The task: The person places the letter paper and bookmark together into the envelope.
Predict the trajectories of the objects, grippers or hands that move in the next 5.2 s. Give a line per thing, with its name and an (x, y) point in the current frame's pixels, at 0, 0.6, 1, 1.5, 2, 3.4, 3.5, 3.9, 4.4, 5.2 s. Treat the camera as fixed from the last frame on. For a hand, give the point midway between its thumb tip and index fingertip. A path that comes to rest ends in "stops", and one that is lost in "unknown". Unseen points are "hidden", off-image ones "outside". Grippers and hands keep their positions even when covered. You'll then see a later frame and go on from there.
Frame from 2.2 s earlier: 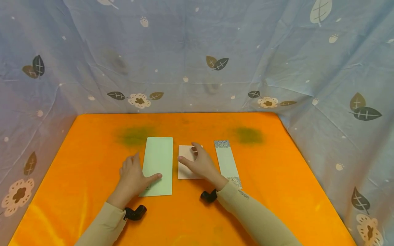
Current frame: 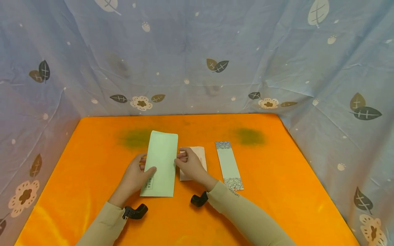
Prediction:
light green envelope: (161, 164) (160, 163) (160, 164) (158, 165) (154, 164) (149, 163) (149, 163) (145, 166) stops
right hand: (177, 155) (179, 156) (185, 151) (185, 151) (184, 151) (182, 149) (180, 150) (175, 157) (174, 158) (189, 151)

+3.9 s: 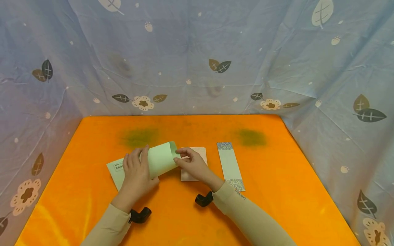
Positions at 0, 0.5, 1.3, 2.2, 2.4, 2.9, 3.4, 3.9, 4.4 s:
right hand: (176, 157) (175, 158) (191, 152) (196, 154) (196, 154) (196, 155) (196, 155) (198, 153) (201, 156)

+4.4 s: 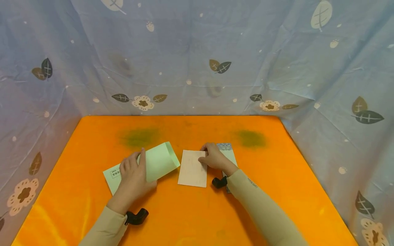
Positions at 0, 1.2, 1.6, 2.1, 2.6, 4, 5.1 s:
pale pink folded letter paper: (193, 168) (200, 154) (201, 144) (200, 141) (197, 141) (193, 148) (189, 148)
right hand: (200, 156) (215, 146) (219, 142) (217, 142) (215, 143) (211, 145) (206, 147)

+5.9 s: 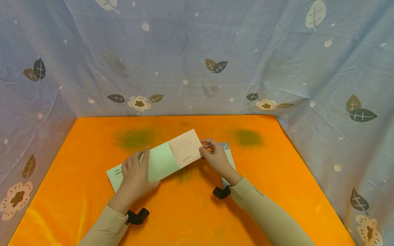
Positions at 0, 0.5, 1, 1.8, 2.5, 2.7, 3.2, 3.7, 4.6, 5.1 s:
pale pink folded letter paper: (184, 150) (181, 151) (178, 153) (175, 154) (177, 153) (177, 154) (175, 154) hidden hidden hidden
right hand: (200, 146) (197, 147) (193, 150) (188, 153) (184, 157) (183, 157) (180, 159) (178, 162) (185, 160) (206, 150)

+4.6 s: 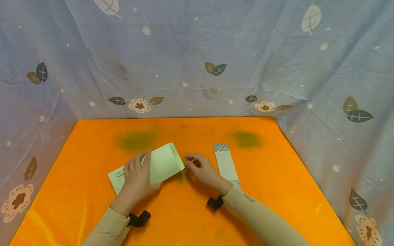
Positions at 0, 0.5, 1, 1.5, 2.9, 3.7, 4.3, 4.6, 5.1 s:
bookmark with patterned ends: (227, 167) (227, 167) (227, 167) (227, 167) (226, 168) (226, 167) (227, 166) (227, 161) (218, 152)
right hand: (185, 161) (206, 152) (220, 149) (226, 150) (228, 157) (228, 156) (230, 152) (231, 145) (227, 138)

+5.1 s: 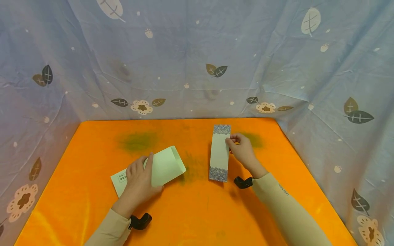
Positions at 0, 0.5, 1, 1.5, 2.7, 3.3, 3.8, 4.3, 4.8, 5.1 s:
bookmark with patterned ends: (220, 152) (214, 148) (212, 145) (207, 146) (198, 152) (198, 153) (194, 154) (191, 156) (187, 158) (185, 158)
right hand: (228, 139) (226, 138) (226, 139) (222, 143) (214, 149) (216, 146) (212, 148) (208, 150) (204, 152) (203, 153)

